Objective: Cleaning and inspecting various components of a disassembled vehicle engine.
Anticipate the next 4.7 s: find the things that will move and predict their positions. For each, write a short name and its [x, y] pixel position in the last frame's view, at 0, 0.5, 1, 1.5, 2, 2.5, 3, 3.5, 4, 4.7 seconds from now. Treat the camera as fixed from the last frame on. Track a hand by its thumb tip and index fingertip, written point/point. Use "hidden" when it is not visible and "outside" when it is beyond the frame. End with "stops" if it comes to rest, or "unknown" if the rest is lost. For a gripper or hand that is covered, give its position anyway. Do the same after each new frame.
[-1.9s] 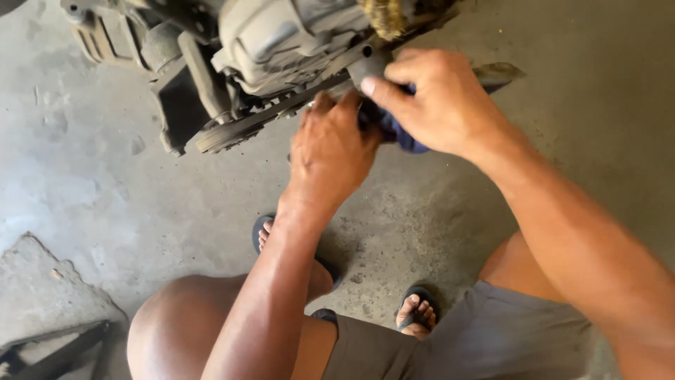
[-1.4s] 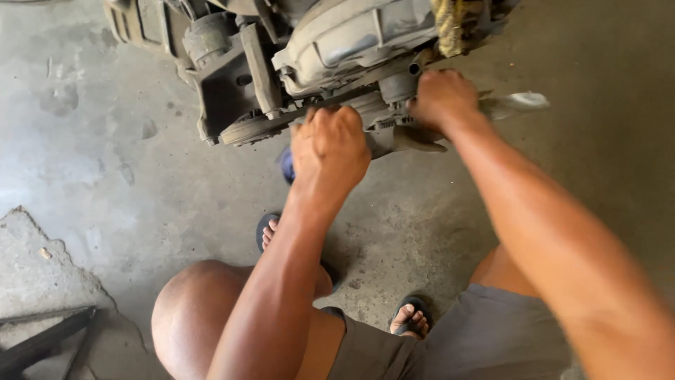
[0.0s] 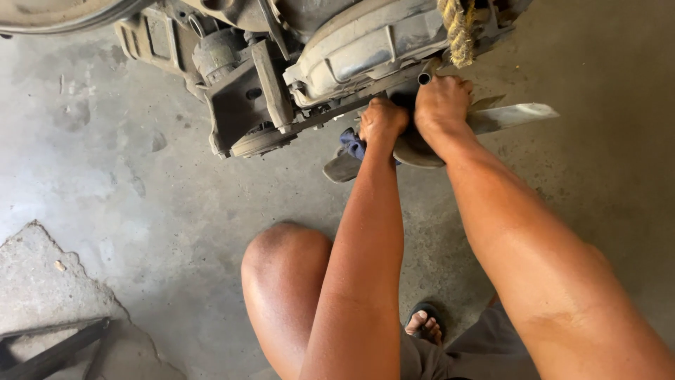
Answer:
left hand: [389, 105]/[373, 108] [383, 117]/[366, 118] [392, 108]/[380, 112] [390, 110]/[386, 115] [404, 109]/[387, 122] [390, 108]/[381, 111] [395, 114]/[393, 116] [393, 107]/[386, 108] [402, 114]/[377, 104] [405, 109]/[381, 103]
right hand: [435, 82]/[435, 91] [426, 89]/[421, 103] [435, 89]/[435, 97] [432, 106]/[447, 112] [425, 107]/[445, 101] [440, 96]/[438, 94] [455, 98]/[443, 93] [460, 87]/[456, 85] [421, 103]/[425, 99] [436, 105]/[439, 94]

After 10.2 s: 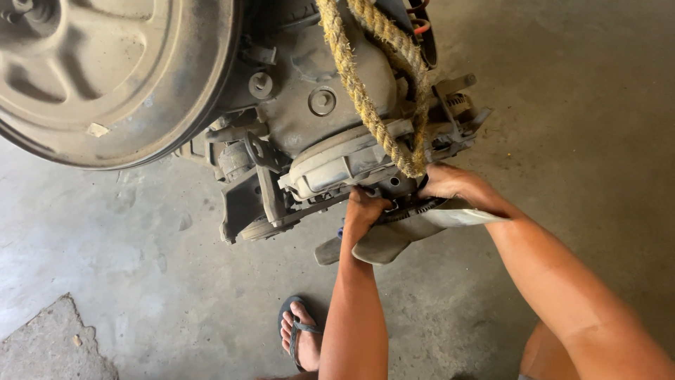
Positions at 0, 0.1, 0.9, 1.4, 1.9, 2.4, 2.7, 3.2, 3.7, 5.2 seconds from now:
dark blue rag: [341, 231] [340, 231] hidden hidden hidden hidden hidden hidden hidden [587, 259]
left hand: [391, 203]/[373, 193] [394, 204]/[375, 192] [379, 207]/[373, 198] [390, 198]/[383, 200] [384, 199]/[383, 198] [397, 205]/[399, 204] [398, 206]/[397, 203] [403, 196]/[402, 196] [386, 204]/[379, 194] [605, 347]/[616, 309]
right hand: [414, 199]/[427, 193] [417, 199]/[427, 193] [422, 194]/[427, 191] [438, 195]/[446, 193] [456, 183]/[469, 185] [451, 189]/[445, 184] [450, 190]/[442, 185] [456, 187]/[445, 182] [466, 179]/[471, 162] [590, 207]/[574, 192]

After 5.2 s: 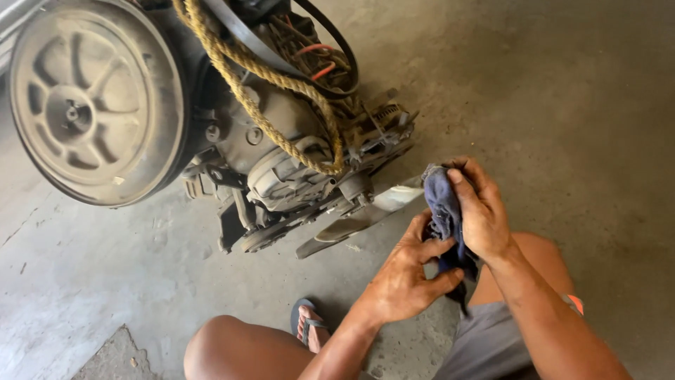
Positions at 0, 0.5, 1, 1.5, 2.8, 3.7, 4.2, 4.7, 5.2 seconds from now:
dark blue rag: [447, 216] [382, 236] [241, 152] [264, 160] [260, 208] [259, 198] [274, 184] [277, 172] [267, 165]
left hand: [456, 278]/[464, 249] [400, 260]/[396, 257] [238, 163]/[228, 176] [250, 164]/[245, 157] [221, 176]/[218, 168] [228, 178]/[224, 165] [241, 165]/[234, 154] [251, 156]/[238, 138] [250, 156]/[241, 139]
right hand: [451, 177]/[441, 169] [395, 238]/[382, 230] [439, 157]/[439, 154] [407, 128]/[411, 128] [401, 151]/[408, 169] [398, 168]/[389, 159] [403, 180]/[404, 189] [439, 106]/[442, 112] [328, 131]/[323, 132]

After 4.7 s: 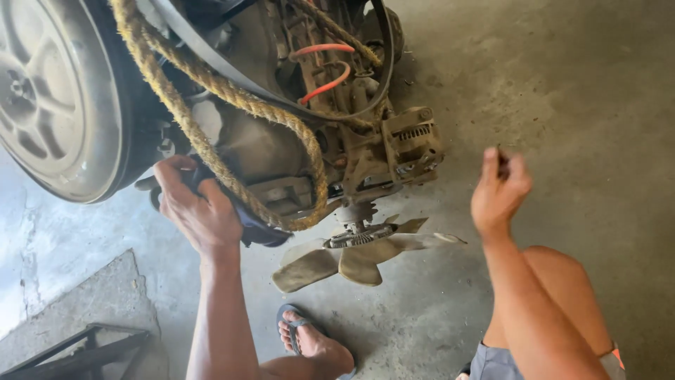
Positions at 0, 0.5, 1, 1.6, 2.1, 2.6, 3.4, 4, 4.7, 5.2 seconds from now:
dark blue rag: [237, 211] [226, 202] [225, 203] [225, 202] [226, 205] [226, 198] [228, 200] [218, 205] [219, 203] [212, 207]
red spark plug wire with gray boot: [322, 49] [322, 49] [322, 49] [322, 49] [322, 49] [326, 45] [326, 44] hidden hidden [368, 49]
left hand: [208, 188]/[195, 166] [207, 189]/[198, 167] [205, 188]/[196, 166] [203, 190]/[193, 168] [202, 191]/[193, 167] [204, 185]/[196, 166] [204, 189]/[194, 166] [198, 196]/[183, 174] [199, 197]/[184, 172] [202, 203]/[180, 175]
right hand: [478, 151]/[479, 158] [313, 170]/[307, 169] [331, 118]/[333, 101] [328, 121]/[331, 118] [337, 99]/[322, 81] [315, 103]/[308, 99] [323, 95]/[318, 92] [311, 96]/[314, 86] [336, 84]/[303, 69] [357, 87]/[357, 87]

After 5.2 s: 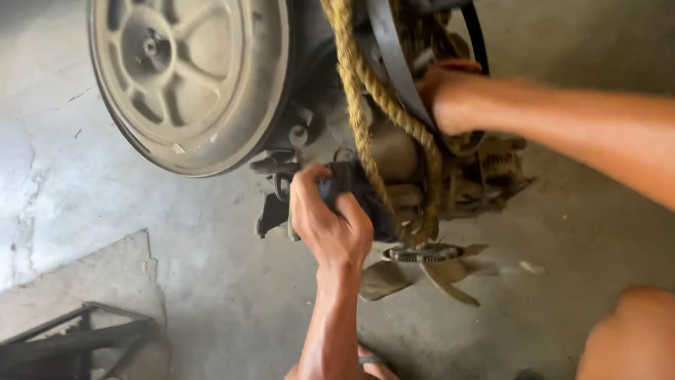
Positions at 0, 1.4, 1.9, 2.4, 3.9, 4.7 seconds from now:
dark blue rag: [353, 195] [388, 133] [378, 131] [381, 141] [395, 122] [390, 128]
red spark plug wire with gray boot: [459, 65] hidden hidden [541, 43] [572, 93] [444, 10]
left hand: [340, 189]/[328, 157] [408, 126]/[394, 99] [410, 129]/[385, 90] [409, 133]/[389, 97] [408, 127]/[397, 92] [414, 130]/[389, 92]
right hand: [435, 100]/[433, 100] [456, 71]/[439, 61] [417, 78]/[419, 85] [604, 80]/[589, 63] [674, 137]/[624, 167] [451, 51]/[442, 41]

